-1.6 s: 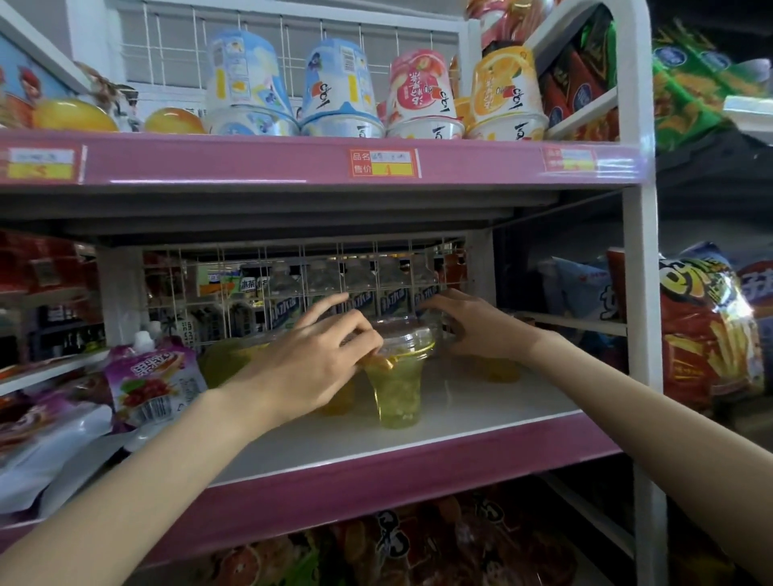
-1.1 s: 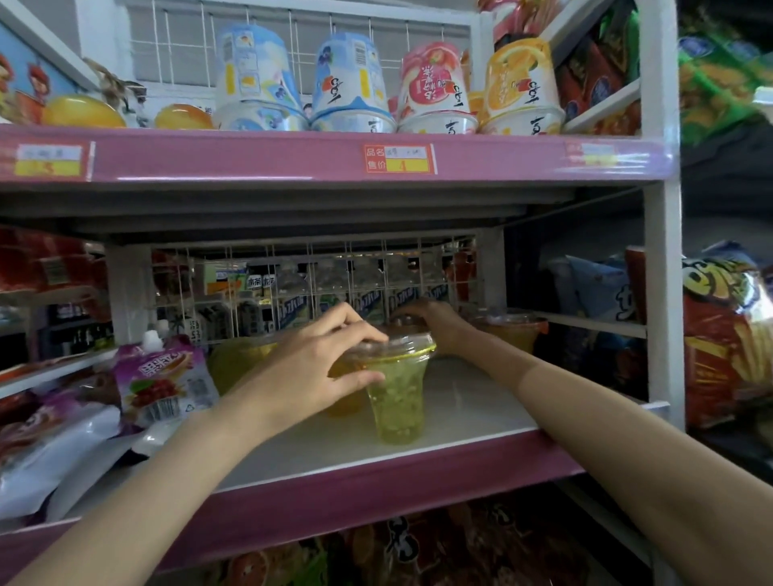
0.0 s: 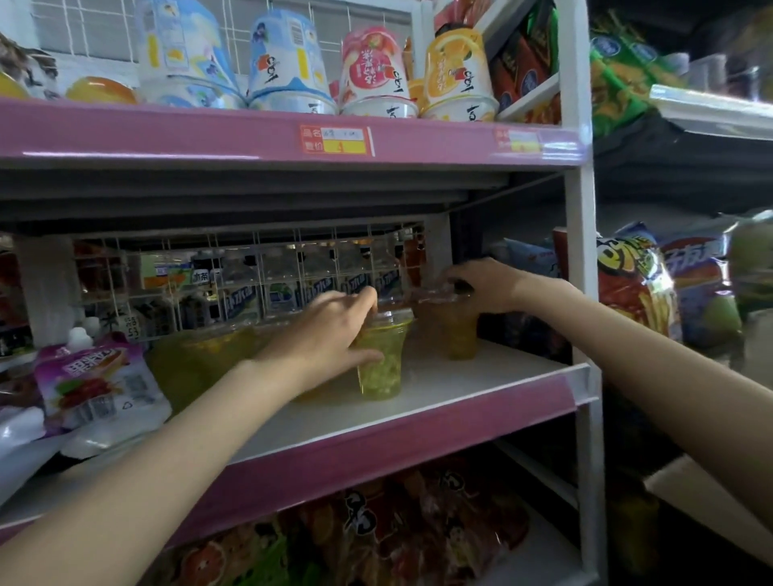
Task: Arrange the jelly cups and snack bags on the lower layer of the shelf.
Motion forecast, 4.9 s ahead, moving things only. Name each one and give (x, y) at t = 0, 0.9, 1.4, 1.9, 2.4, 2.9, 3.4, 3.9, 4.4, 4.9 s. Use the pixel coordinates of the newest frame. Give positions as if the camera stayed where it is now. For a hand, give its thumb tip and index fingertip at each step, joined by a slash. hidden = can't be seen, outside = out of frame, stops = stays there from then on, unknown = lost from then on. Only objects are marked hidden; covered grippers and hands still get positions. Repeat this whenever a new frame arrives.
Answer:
green jelly cup: (382, 354) (411, 330) (394, 341) stops
orange jelly cup: (296, 375) (296, 375) (273, 362) (230, 374) (237, 372) (310, 353) (334, 350) (326, 367) (313, 337) (314, 348)
orange jelly cup: (428, 317) (437, 317) (379, 342) (379, 342) (379, 342) hidden hidden hidden hidden hidden
orange jelly cup: hidden hidden (315, 325) (311, 340) (326, 337) (375, 329) stops
green jelly cup: (223, 356) (223, 356) (223, 356) (223, 356) (223, 356) (223, 356) (223, 356) (218, 381) (240, 347) (240, 350)
left hand: (391, 353)/(377, 304) (392, 306)/(384, 265) (273, 353)/(278, 320) (239, 357)/(242, 324) (260, 347)/(260, 316) (322, 330)/(319, 301) (352, 333)/(338, 299) (236, 363)/(243, 311) (245, 326)/(268, 306) (238, 340)/(237, 331)
right hand: (442, 308)/(436, 282) (447, 307)/(431, 268) (316, 325)/(298, 289) (322, 311)/(305, 304) (343, 308)/(320, 294) (412, 323)/(383, 295) (435, 313)/(405, 283) (346, 332)/(326, 287) (321, 345)/(299, 299) (339, 355)/(303, 307)

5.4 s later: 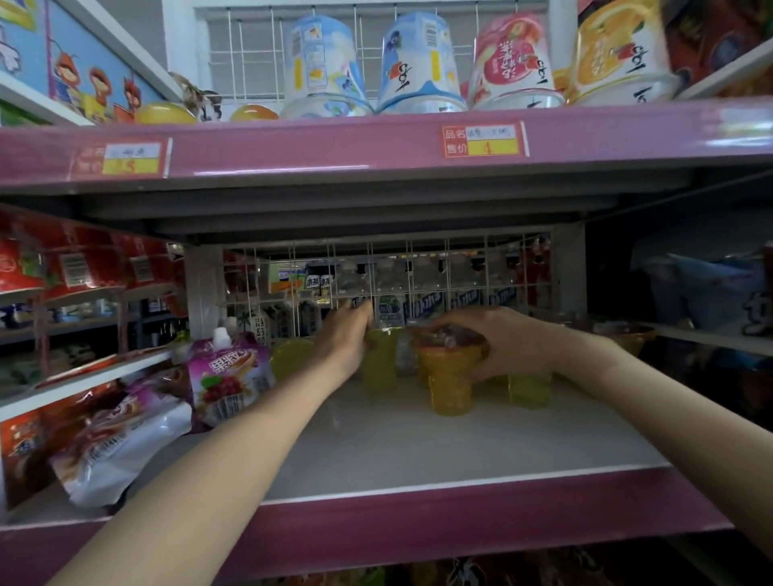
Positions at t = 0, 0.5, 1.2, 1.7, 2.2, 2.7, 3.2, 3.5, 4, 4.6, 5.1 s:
orange jelly cup: (449, 372) (458, 372) (395, 407) (395, 407) (395, 407) (395, 407) (451, 381) (454, 382) (456, 387) (451, 372) (454, 376)
green jelly cup: (379, 359) (374, 361) (356, 361) (339, 361) stops
green jelly cup: (290, 360) (290, 360) (291, 375) (309, 386) (339, 379) (368, 385) (384, 377) (387, 376) (374, 380) (382, 380) (383, 380)
purple spouted jelly pouch: (230, 378) (230, 378) (227, 409) (219, 422) (214, 422) (205, 398) stops
left hand: (357, 340)/(364, 331) (353, 344)/(365, 316) (254, 421)/(268, 382) (246, 418)/(266, 376) (243, 420)/(261, 378) (329, 384)/(331, 314) (390, 398)/(377, 328) (399, 422)/(395, 320) (364, 396)/(402, 327) (395, 383)/(409, 325) (399, 376)/(413, 321)
right hand: (456, 377)/(423, 323) (441, 368)/(429, 322) (289, 391)/(276, 337) (324, 412)/(304, 399) (322, 393)/(324, 326) (394, 336)/(395, 337) (421, 352)/(410, 320) (459, 370)/(435, 318) (469, 376)/(416, 324) (472, 350)/(447, 316) (478, 358)/(460, 323)

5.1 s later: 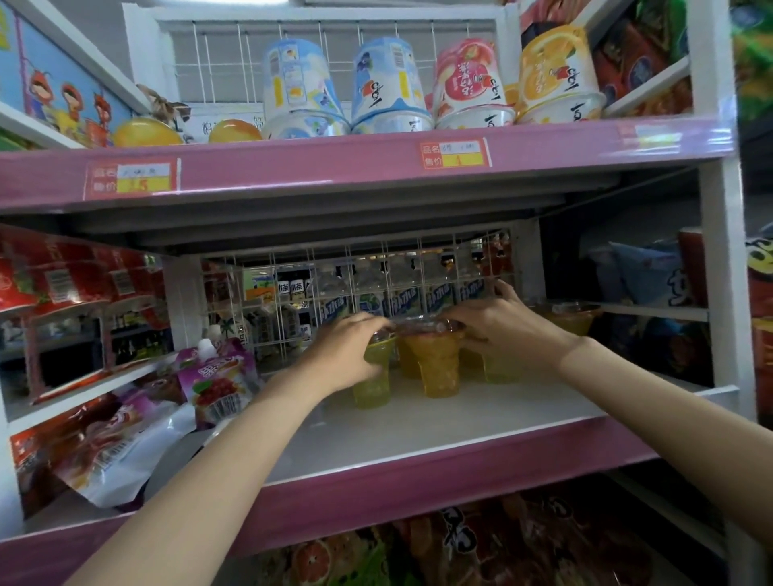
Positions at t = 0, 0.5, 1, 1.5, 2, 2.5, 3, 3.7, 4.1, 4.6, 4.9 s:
purple spouted jelly pouch: (220, 387) (220, 387) (220, 387) (213, 409) (292, 419) (295, 438) (265, 346) (267, 352) (274, 369) stops
purple spouted jelly pouch: hidden hidden hidden hidden (207, 361) (207, 361) (207, 361) (207, 361) (204, 355) (198, 345) (235, 330)
purple spouted jelly pouch: (127, 449) (127, 449) (127, 449) (109, 470) (128, 446) (146, 446) (186, 399) (195, 404) (200, 404) (189, 403) (189, 406)
left hand: (387, 365)/(396, 315) (437, 375)/(445, 307) (354, 340)/(357, 302) (217, 423)/(209, 393) (199, 461)/(201, 403) (202, 462)/(196, 409) (209, 399)/(196, 385) (237, 390)/(226, 384) (229, 375)/(226, 378) (232, 372)/(224, 379) (225, 379)/(219, 376)
right hand: (456, 343)/(438, 314) (520, 326)/(492, 301) (476, 326)/(457, 284) (240, 408)/(253, 382) (293, 422)/(281, 373) (239, 416)/(285, 388) (245, 345)/(284, 286) (258, 343)/(247, 313) (208, 361)/(217, 333) (209, 362)/(202, 328) (238, 308)/(234, 285)

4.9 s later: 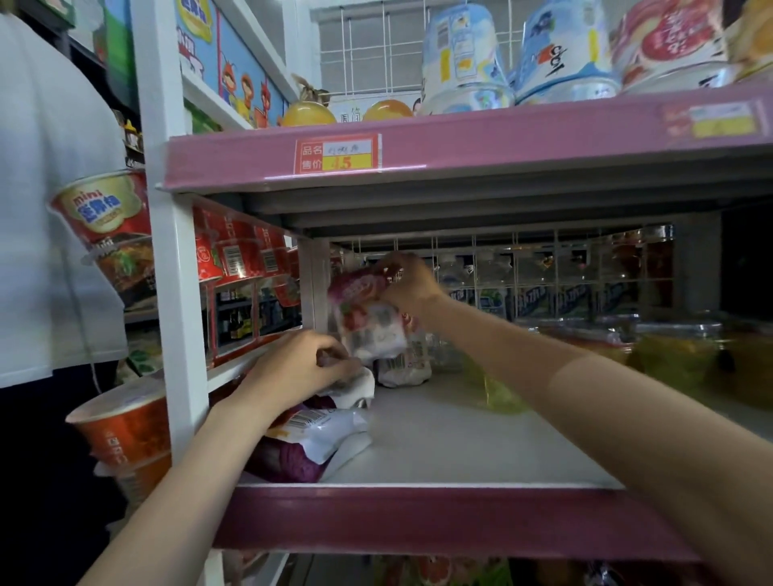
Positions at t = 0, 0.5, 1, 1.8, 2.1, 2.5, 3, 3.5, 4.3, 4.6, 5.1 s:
purple spouted jelly pouch: (368, 314) (396, 348) (391, 344) (404, 344) (404, 344) hidden hidden hidden hidden hidden hidden
purple spouted jelly pouch: (344, 387) (347, 390) (345, 389) (354, 400) (400, 344) (398, 362) (394, 360) (406, 490) stops
purple spouted jelly pouch: (308, 441) (308, 441) (308, 441) (308, 441) (308, 441) (308, 441) (308, 441) (292, 442) (381, 348) (385, 367) (377, 359)
left hand: (366, 362)/(356, 358) (377, 377)/(377, 356) (363, 371)/(361, 353) (325, 393)/(314, 399) (383, 337)/(363, 310) (375, 397)/(379, 317) (377, 402)/(376, 313) (314, 406)/(304, 409) (314, 388)/(308, 351) (381, 409)/(361, 342) (368, 397)/(355, 321)
right hand: (372, 293)/(368, 269) (407, 370)/(385, 312) (395, 371)/(379, 309) (346, 370)/(354, 338) (383, 345)/(405, 299) (394, 405)/(390, 333) (395, 401)/(395, 327) (297, 450)/(315, 409) (367, 364)/(410, 317) (388, 401)/(393, 348) (383, 399)/(379, 327)

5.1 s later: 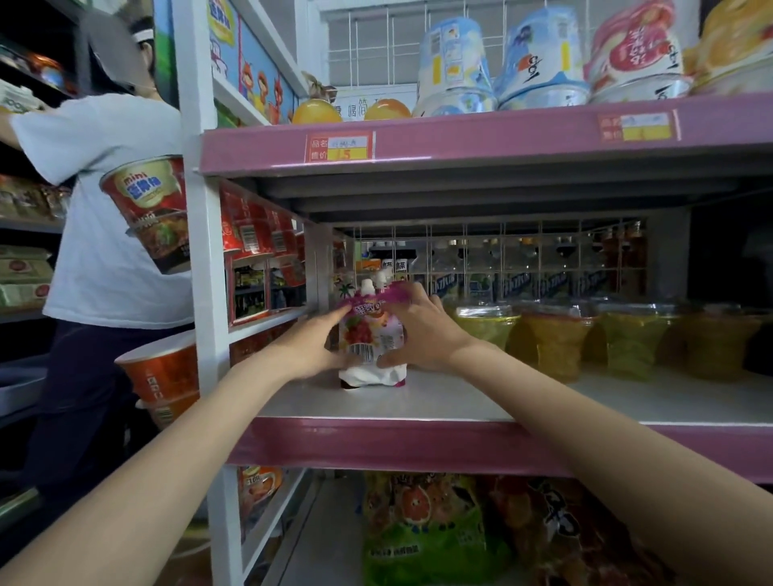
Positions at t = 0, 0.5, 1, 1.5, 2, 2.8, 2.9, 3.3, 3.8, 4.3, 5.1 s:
green and yellow snack bag: (432, 528) (432, 528) (432, 528) (432, 528) (432, 528) (400, 511) (398, 530) (399, 545) (462, 513) (509, 525) (535, 522)
left hand: (363, 359)/(354, 295) (338, 372)/(362, 295) (366, 372)/(364, 281) (365, 359)/(376, 318) (402, 539)/(414, 517) (378, 584)/(378, 502) outside/(376, 510) outside/(357, 521) outside/(421, 496) outside/(440, 541) (427, 553)/(425, 497)
right hand: (376, 360)/(374, 300) (390, 383)/(387, 296) (386, 373)/(372, 297) (409, 377)/(397, 317) (530, 534)/(511, 485) (436, 567)/(410, 509) outside/(403, 524) (392, 560)/(427, 495) (499, 537)/(495, 475) outside/(517, 521) outside/(598, 558)

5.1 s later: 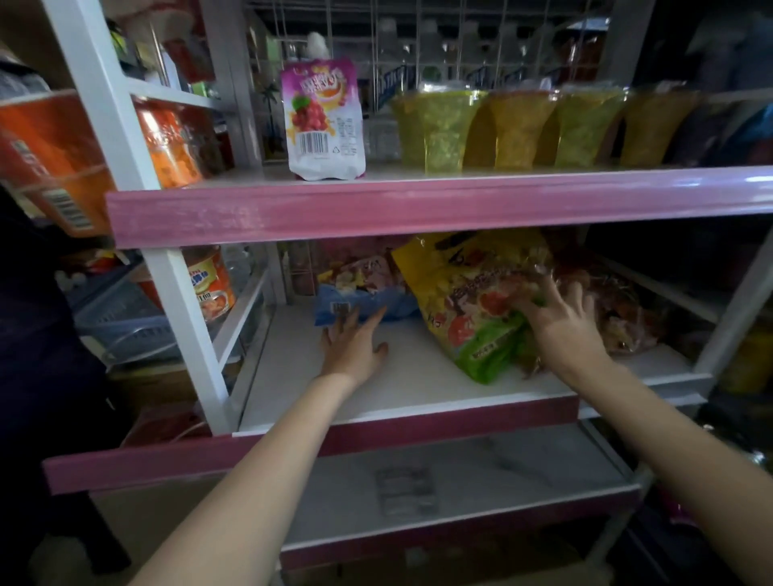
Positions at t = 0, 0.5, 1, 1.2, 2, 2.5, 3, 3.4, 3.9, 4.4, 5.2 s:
green and yellow snack bag: (477, 302) (512, 297) (512, 297) (512, 297) (512, 297) (512, 297) (498, 296) (477, 295) (334, 281) (329, 279) (342, 281)
pink and blue snack bag: (360, 284) (374, 280) (376, 280) (346, 280) (346, 269) (337, 267) (344, 274) (344, 274) (344, 274) (344, 274) hidden
left hand: (386, 339)/(381, 298) (341, 319)/(352, 278) (348, 273)/(326, 262) (314, 292)/(306, 273) (338, 317)/(330, 272) (339, 325)/(334, 278) (472, 327)/(450, 283) (481, 344)/(438, 283) (343, 337)/(307, 273) (333, 321)/(303, 279) (306, 316)/(325, 257)
right hand: (552, 347)/(524, 318) (443, 301)/(420, 284) (421, 302)/(406, 269) (374, 303)/(376, 260) (357, 308)/(371, 255) (373, 304)/(361, 255) (509, 315)/(527, 265) (523, 315)/(500, 271) (384, 350)/(376, 280) (358, 338)/(361, 272) (368, 320)/(371, 252)

